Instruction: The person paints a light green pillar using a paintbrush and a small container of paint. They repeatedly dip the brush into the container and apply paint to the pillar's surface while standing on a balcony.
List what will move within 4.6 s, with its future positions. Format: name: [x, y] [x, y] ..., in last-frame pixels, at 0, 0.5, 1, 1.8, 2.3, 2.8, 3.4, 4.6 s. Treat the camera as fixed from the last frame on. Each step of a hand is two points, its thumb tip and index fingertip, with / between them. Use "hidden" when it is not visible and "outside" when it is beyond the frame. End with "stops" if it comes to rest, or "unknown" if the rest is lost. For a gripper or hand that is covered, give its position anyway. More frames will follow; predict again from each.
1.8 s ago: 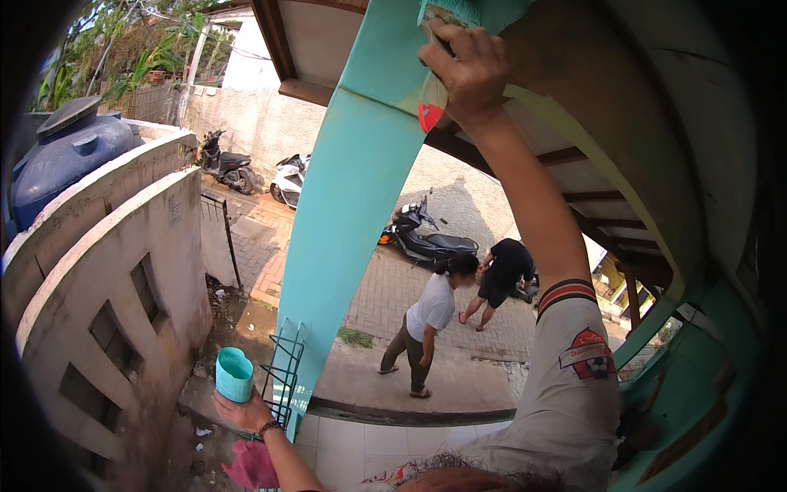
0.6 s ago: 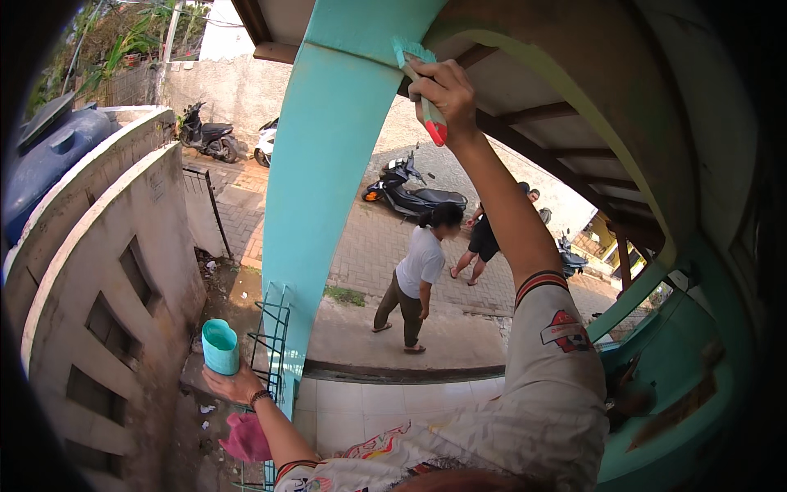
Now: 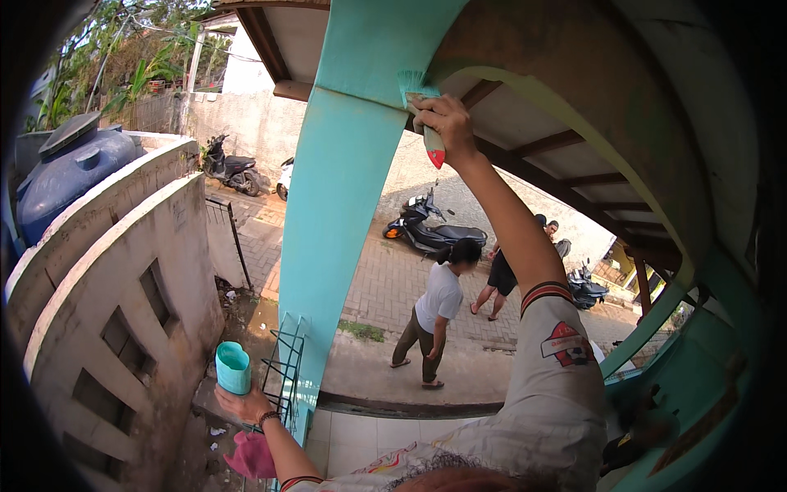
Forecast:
paintbrush with red-tipped handle: [424, 114] [386, 151] [403, 115] [363, 124] [371, 193] [420, 402] [395, 407] [330, 410]
small turquoise paint container: [234, 369] [229, 371] [232, 370] [236, 370] [233, 371] [225, 370] [230, 392] [252, 471]
left hand: [248, 382]/[215, 382] [244, 385]/[213, 387] [247, 382]/[214, 385] [251, 382]/[217, 384] [248, 383]/[214, 385] [244, 382]/[211, 382] [255, 406]/[221, 391] [289, 482]/[246, 462]
right hand: [423, 123]/[420, 123] [384, 157]/[381, 160] [394, 127]/[394, 129] [355, 138]/[354, 139] [370, 203]/[368, 199] [420, 394]/[427, 395] [398, 403]/[403, 400] [335, 404]/[332, 394]

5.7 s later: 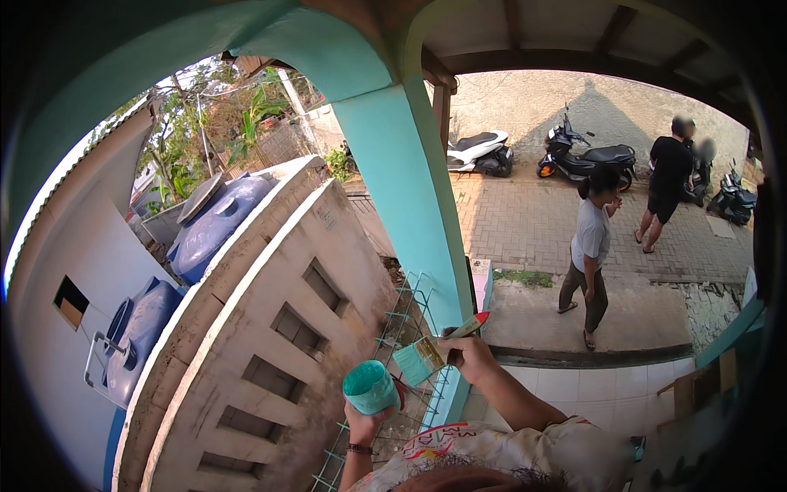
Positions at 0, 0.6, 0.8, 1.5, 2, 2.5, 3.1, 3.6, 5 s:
paintbrush with red-tipped handle: [439, 348] [470, 319] [468, 318] [440, 329] [440, 316] outside [469, 293] [480, 331] [352, 385]
small turquoise paint container: [370, 389] [382, 362] [392, 366] [374, 380] [375, 379] [370, 397] [378, 393] [371, 403] [345, 376]
left hand: [394, 407]/[374, 381] [405, 385]/[386, 355] [413, 391]/[398, 360] [394, 405]/[377, 374] [394, 400]/[374, 366] [393, 414]/[365, 385] [406, 411]/[378, 384] [401, 420]/[368, 392] [366, 385]/[318, 356]
right hand: [442, 342]/[445, 334] [475, 312]/[477, 303] [471, 313]/[474, 303] [445, 318]/[447, 311] [443, 304]/[445, 297] outside [468, 295]/[464, 285] [485, 323]/[481, 314] [364, 380]/[339, 385]

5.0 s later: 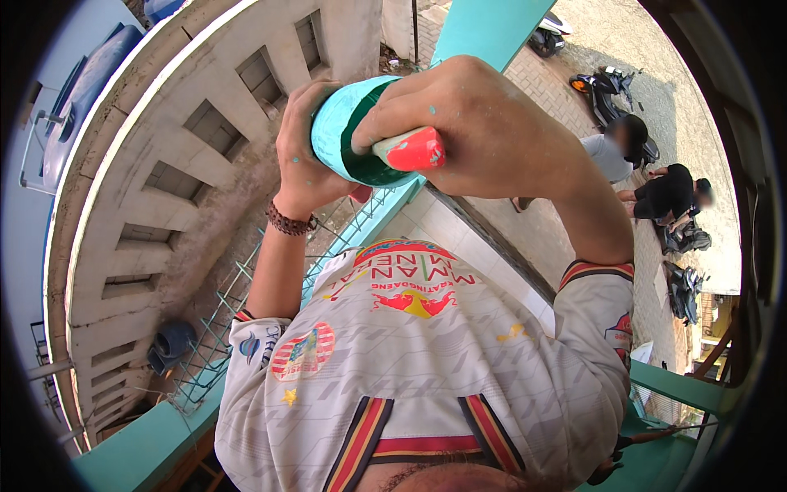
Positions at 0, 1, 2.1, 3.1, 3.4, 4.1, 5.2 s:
paintbrush with red-tipped handle: [396, 149] [428, 80] [440, 51] [576, 71] [601, 8] outside outside
small turquoise paint container: [359, 132] [366, 100] [393, 95] [382, 92] [390, 79] [401, 76] [404, 76]
left hand: [380, 157]/[335, 85] [374, 153]/[362, 81] [394, 134]/[384, 71] [402, 103]/[372, 85] [403, 93]/[371, 75] [410, 92]/[383, 70] [413, 92]/[387, 71]
right hand: [416, 149]/[374, 139] [439, 97]/[414, 69] [430, 67]/[430, 50] [586, 75]/[582, 72] [612, 16]/[619, 11] outside outside

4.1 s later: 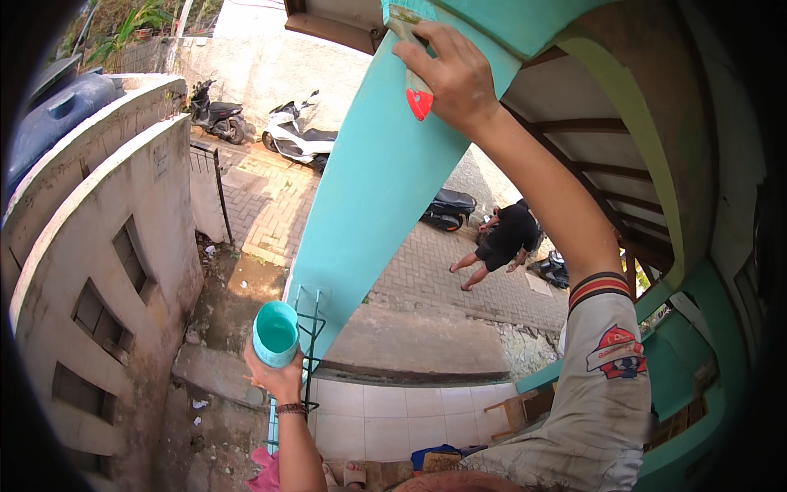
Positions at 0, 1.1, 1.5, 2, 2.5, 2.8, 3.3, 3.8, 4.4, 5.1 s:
paintbrush with red-tipped handle: [411, 52] [400, 31] [401, 30] [407, 36] [477, 76] [526, 95] [515, 99] [509, 97] [532, 87] [522, 93]
right hand: [412, 62]/[401, 50] [397, 48]/[396, 40] [395, 47]/[396, 40] [406, 52]/[400, 44] [481, 94]/[477, 85] [523, 121]/[517, 104] [513, 115]/[508, 102] [502, 114]/[500, 100] [532, 104]/[528, 92] [513, 113]/[508, 103]

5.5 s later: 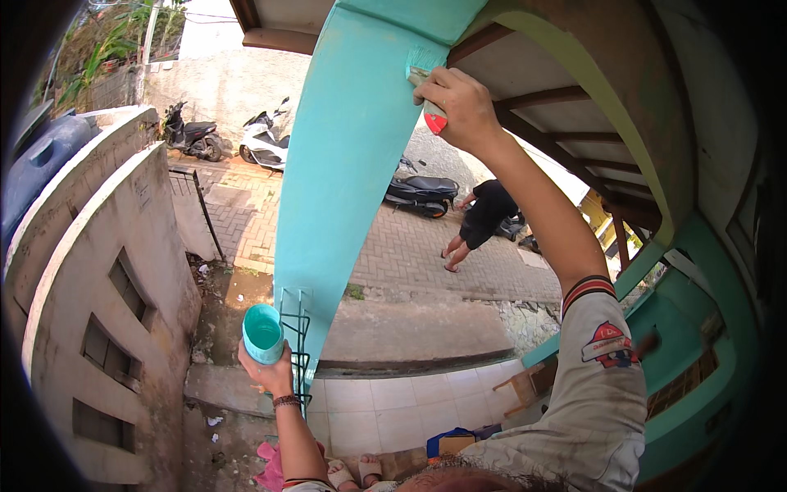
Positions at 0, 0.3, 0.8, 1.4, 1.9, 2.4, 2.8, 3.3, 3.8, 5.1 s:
paintbrush with red-tipped handle: [427, 89] [383, 74] [340, 69] [314, 95] [331, 87] [347, 111] [339, 89] [329, 170] [364, 228] [430, 392]
small turquoise paint container: [263, 333] [263, 333] [269, 331] [269, 332] [271, 331] [270, 330] [263, 332] [255, 338] [256, 337] [233, 332]
left hand: [282, 344]/[244, 337] [282, 344]/[244, 337] [286, 346]/[248, 335] [286, 346]/[248, 336] [287, 346]/[249, 336] [287, 343]/[247, 335] [282, 343]/[242, 337] [277, 344]/[235, 342] [276, 342]/[236, 340] [266, 339]/[225, 331]
right hand: [432, 100]/[422, 93] [396, 78]/[383, 75] [333, 83]/[326, 81] [313, 103]/[305, 103] [331, 93]/[321, 92] [350, 132]/[341, 130] [332, 97]/[324, 91] [334, 173]/[330, 170] [375, 223]/[367, 225] [426, 398]/[427, 393]

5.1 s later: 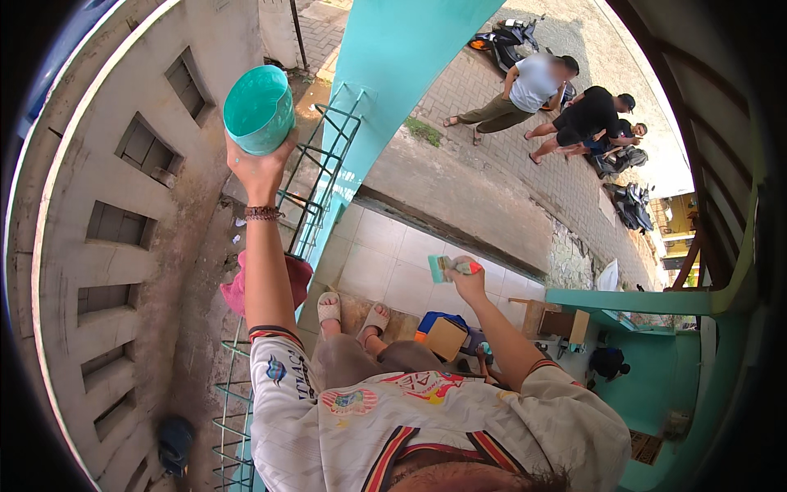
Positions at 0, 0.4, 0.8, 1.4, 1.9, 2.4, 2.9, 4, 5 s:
paintbrush with red-tipped handle: [455, 268] [485, 306] [438, 288] [413, 270] [396, 277] [390, 281] [403, 281] [242, 344] [196, 373]
small turquoise paint container: [258, 111] [230, 128] [239, 270] [266, 310] [281, 369] [257, 369] [231, 357] [307, 419] [248, 435]
left hand: [295, 127]/[250, 109] [269, 139]/[225, 128] [284, 281]/[240, 261] [314, 327]/[264, 306] [322, 377]/[272, 359] [299, 378]/[251, 361] [272, 361]/[226, 352] [349, 418]/[282, 391] [293, 441]/[239, 393]
right hand: [448, 272]/[452, 268] [476, 307]/[482, 303] [431, 292]/[438, 287] [410, 267]/[420, 262] [392, 273]/[401, 265] [387, 276]/[392, 269] [408, 272]/[407, 271] [266, 324]/[255, 324] [240, 373]/[227, 360]

